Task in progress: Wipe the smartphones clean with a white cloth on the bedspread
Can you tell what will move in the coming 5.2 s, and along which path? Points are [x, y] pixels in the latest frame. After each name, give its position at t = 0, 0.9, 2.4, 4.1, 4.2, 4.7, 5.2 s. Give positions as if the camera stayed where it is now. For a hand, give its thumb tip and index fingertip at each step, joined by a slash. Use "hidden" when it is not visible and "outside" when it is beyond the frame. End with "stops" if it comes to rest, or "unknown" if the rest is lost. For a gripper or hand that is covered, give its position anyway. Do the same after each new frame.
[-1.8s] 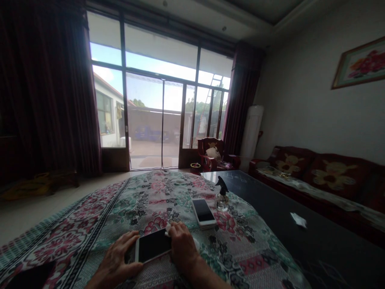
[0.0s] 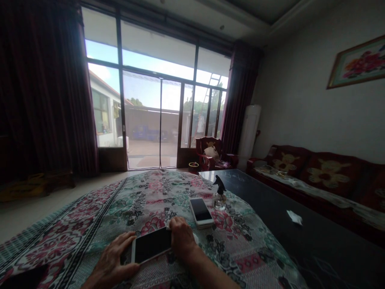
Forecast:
white cloth: [169, 226] [172, 236] [160, 234] [162, 240] [160, 241] [154, 247] [152, 243]
left hand: [133, 263]/[137, 238] [133, 263]/[136, 238] [134, 264]/[137, 238] [123, 265]/[135, 237] [122, 263]/[135, 237] [124, 258]/[137, 238] [122, 258]/[136, 236]
right hand: [176, 231]/[170, 230] [179, 241]/[172, 241] [164, 240]/[158, 237] [166, 243]/[162, 248] [164, 244]/[160, 249] [158, 251]/[155, 256] [155, 249]/[149, 247]

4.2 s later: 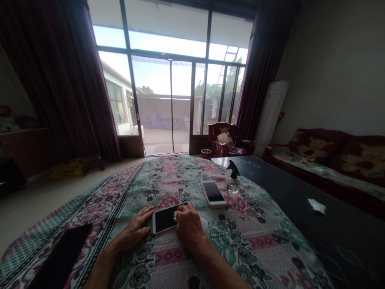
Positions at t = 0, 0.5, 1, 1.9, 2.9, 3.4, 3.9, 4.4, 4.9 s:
white smartphone: [170, 218] [170, 217] [169, 217] [171, 217] [170, 217] [171, 216] [171, 216] [161, 218] [163, 216]
white cloth: [176, 215] [171, 220] [169, 216] [164, 215] [183, 203] stops
left hand: [146, 229]/[155, 211] [147, 225]/[156, 211] [146, 225]/[155, 210] [146, 225]/[156, 211] [156, 233]/[163, 210] [163, 229]/[161, 197] [167, 228]/[161, 196] [145, 231]/[152, 204] [174, 227]/[176, 203]
right hand: [179, 218]/[177, 222] [175, 223]/[172, 226] [172, 221]/[167, 219] [167, 223]/[161, 216] [190, 210]/[182, 202] stops

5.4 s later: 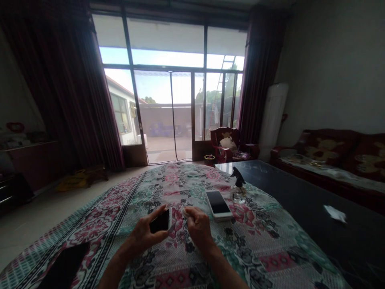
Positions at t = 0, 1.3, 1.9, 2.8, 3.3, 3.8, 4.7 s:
white smartphone: [159, 223] [158, 219] [157, 219] [157, 221] [157, 220] [162, 227] [152, 234]
white cloth: [185, 214] [170, 216] [168, 216] [170, 215] [168, 216] [181, 213] [180, 215]
left hand: [165, 231]/[166, 204] [163, 227]/[161, 203] [163, 226]/[162, 203] [163, 229]/[163, 204] [162, 228]/[161, 204] [167, 237]/[169, 211] [157, 226]/[148, 214]
right hand: [191, 218]/[181, 213] [173, 221]/[167, 221] [173, 221]/[166, 222] [174, 221]/[167, 223] [173, 223]/[166, 223] [186, 218]/[179, 214] [183, 219]/[177, 217]

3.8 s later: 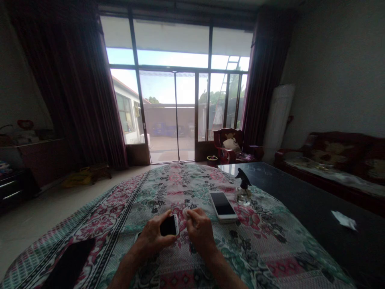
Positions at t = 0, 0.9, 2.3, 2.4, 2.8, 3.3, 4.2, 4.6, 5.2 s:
white smartphone: [167, 226] [156, 234] [164, 227] [164, 226] [161, 224] [166, 226] [160, 222] [166, 226] [161, 223]
white cloth: [185, 214] [184, 215] [181, 216] [181, 214] [173, 217] [178, 215] [171, 219] [178, 218] [173, 219]
left hand: [172, 237]/[173, 210] [161, 226]/[152, 213] [168, 239]/[171, 212] [167, 238]/[171, 211] [164, 232]/[167, 208] [168, 238]/[173, 211] [164, 233]/[166, 208] [171, 237]/[173, 210] [166, 233]/[168, 208]
right hand: [190, 219]/[184, 214] [188, 219]/[182, 217] [185, 217]/[180, 215] [184, 216]/[180, 216] [176, 220]/[171, 221] [181, 218]/[177, 218] [174, 223]/[171, 226] [180, 218]/[177, 221] [176, 223]/[172, 226]

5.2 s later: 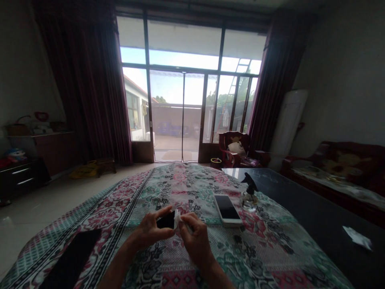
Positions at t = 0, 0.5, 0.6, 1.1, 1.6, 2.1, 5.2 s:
white smartphone: [166, 221] [165, 220] [164, 219] [177, 240] [174, 236] [167, 237] [227, 207]
white cloth: [177, 218] [176, 218] [175, 217] [196, 224] [186, 218] outside outside
left hand: [171, 231]/[172, 207] [169, 230]/[171, 207] [168, 230]/[171, 207] [183, 256]/[187, 221] [159, 226]/[166, 211] [150, 225]/[156, 216] [222, 195]/[223, 199]
right hand: [181, 222]/[177, 225] [179, 224]/[175, 226] [180, 223]/[175, 227] [195, 209]/[192, 209] [188, 218]/[184, 221] [174, 238]/[169, 232] [236, 201]/[230, 195]

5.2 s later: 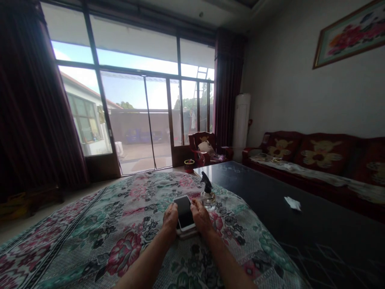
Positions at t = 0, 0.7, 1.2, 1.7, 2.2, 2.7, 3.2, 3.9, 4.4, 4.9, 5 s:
right hand: [193, 204]/[189, 199] [198, 212]/[191, 204] [163, 223]/[156, 215] outside outside [96, 280]/[94, 286] outside [146, 286]/outside [159, 268]/[156, 259] unknown

